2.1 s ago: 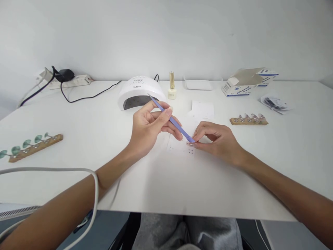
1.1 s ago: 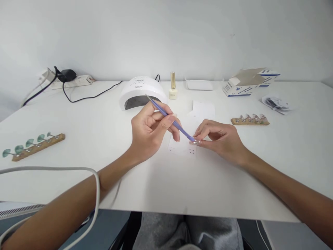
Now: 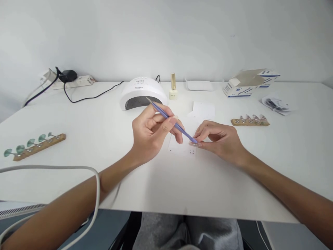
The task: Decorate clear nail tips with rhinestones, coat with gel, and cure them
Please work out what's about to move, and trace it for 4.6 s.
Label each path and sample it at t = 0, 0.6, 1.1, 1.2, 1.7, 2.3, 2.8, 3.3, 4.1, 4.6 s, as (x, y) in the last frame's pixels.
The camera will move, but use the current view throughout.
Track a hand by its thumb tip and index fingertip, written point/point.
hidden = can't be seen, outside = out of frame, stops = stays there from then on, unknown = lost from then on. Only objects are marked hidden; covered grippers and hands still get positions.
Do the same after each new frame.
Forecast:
purple tweezers: (172, 121) (165, 114) (166, 116) (166, 116) (165, 116) (168, 137) (166, 135) (175, 137) stops
nail tip on small stand: (194, 144) (197, 145) (191, 179) (193, 179) stops
white rhinestone sticker sheet: (183, 147) (183, 147) (183, 147) (183, 147) (183, 147) (184, 143) (191, 144) (190, 137) stops
left hand: (178, 117)/(172, 118) (170, 107)/(165, 109) (172, 110)/(167, 112) (173, 111)/(168, 112) (171, 110)/(167, 111) (178, 128)/(177, 131) (177, 124)/(178, 127) (182, 134)/(178, 139) (181, 138)/(174, 144) (181, 138)/(175, 144)
right hand: (193, 146)/(197, 145) (195, 147)/(194, 142) (190, 187)/(189, 183) (191, 188)/(190, 184) (200, 177)/(189, 168) (188, 155)/(189, 128) (194, 142)/(195, 132) (198, 128)/(194, 132) (194, 133)/(185, 134) (195, 133)/(186, 135)

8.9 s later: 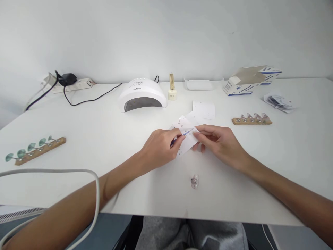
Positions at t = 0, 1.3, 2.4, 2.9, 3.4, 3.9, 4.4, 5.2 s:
purple tweezers: (176, 139) (176, 140) (175, 140) (177, 141) (175, 140) (169, 127) (175, 137) (176, 140)
white rhinestone sticker sheet: (187, 136) (188, 136) (188, 139) (190, 143) (189, 143) (188, 141) (190, 141) (192, 145)
left hand: (184, 137)/(178, 145) (183, 138)/(180, 144) (184, 139)/(179, 148) (185, 141)/(178, 151) (183, 138)/(177, 148) (179, 126)/(172, 136) (184, 137)/(179, 146) (184, 141)/(178, 150)
right hand: (194, 134)/(187, 133) (195, 133)/(188, 131) (198, 132)/(189, 133) (197, 133)/(192, 136) (198, 130)/(194, 138) (200, 127)/(190, 130) (200, 126)/(191, 131) (197, 130)/(188, 130)

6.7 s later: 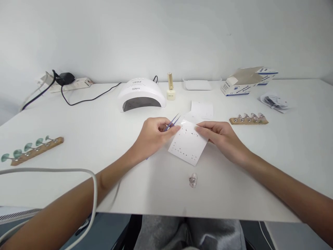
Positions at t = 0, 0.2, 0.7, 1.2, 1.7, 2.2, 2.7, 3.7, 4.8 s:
purple tweezers: (166, 128) (167, 134) (169, 132) (169, 134) (172, 138) (172, 138) (173, 138) (172, 138) (170, 134)
left hand: (179, 127)/(173, 134) (184, 131)/(177, 137) (181, 129)/(174, 138) (180, 131)/(175, 138) (180, 135)/(175, 140) (179, 135)/(175, 139) (179, 135)/(175, 139) (179, 135)/(175, 139) (176, 131)/(173, 135)

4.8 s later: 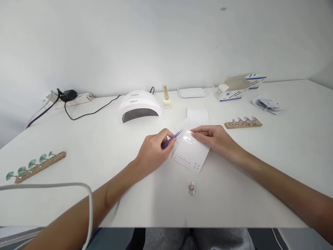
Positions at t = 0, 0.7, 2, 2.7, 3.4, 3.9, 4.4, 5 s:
purple tweezers: (167, 142) (161, 137) (161, 141) stops
white rhinestone sticker sheet: (191, 151) (220, 145) (201, 151) (205, 151) stops
left hand: (173, 139)/(171, 144) (168, 133)/(167, 137) (168, 140)/(168, 142) (168, 139)/(169, 141) stops
right hand: (192, 133)/(187, 133) (217, 129)/(215, 131) (193, 145)/(187, 134) (196, 139)/(190, 132) (196, 140)/(189, 135) (195, 143)/(187, 136) stops

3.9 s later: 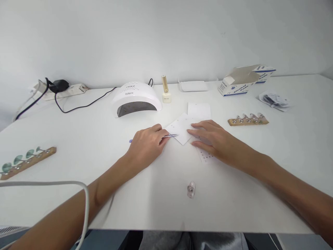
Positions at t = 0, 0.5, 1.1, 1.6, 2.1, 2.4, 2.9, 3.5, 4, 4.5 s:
purple tweezers: (160, 138) (160, 138) (159, 137) (160, 134) (160, 133) (162, 135) (167, 144) (167, 145) (167, 145) (159, 123)
nail tip on small stand: (191, 190) (191, 190) (191, 190) (191, 190) (190, 187) (191, 165) (194, 143) stops
white rhinestone sticker sheet: (206, 150) (206, 150) (206, 150) (206, 150) (192, 143) (197, 153) stops
left hand: (166, 136)/(167, 138) (166, 135)/(166, 138) (166, 134)/(166, 136) (167, 133)/(169, 132) (170, 134)/(169, 135) (174, 135)/(170, 136) (180, 145)/(178, 146) (180, 145)/(178, 148) (181, 147)/(177, 149) (164, 120)/(163, 116)
right hand: (195, 141)/(187, 133) (195, 143)/(187, 134) (195, 143)/(187, 134) (204, 165)/(194, 157) (190, 197)/(190, 193) (190, 169)/(186, 169) (192, 147)/(190, 142) stops

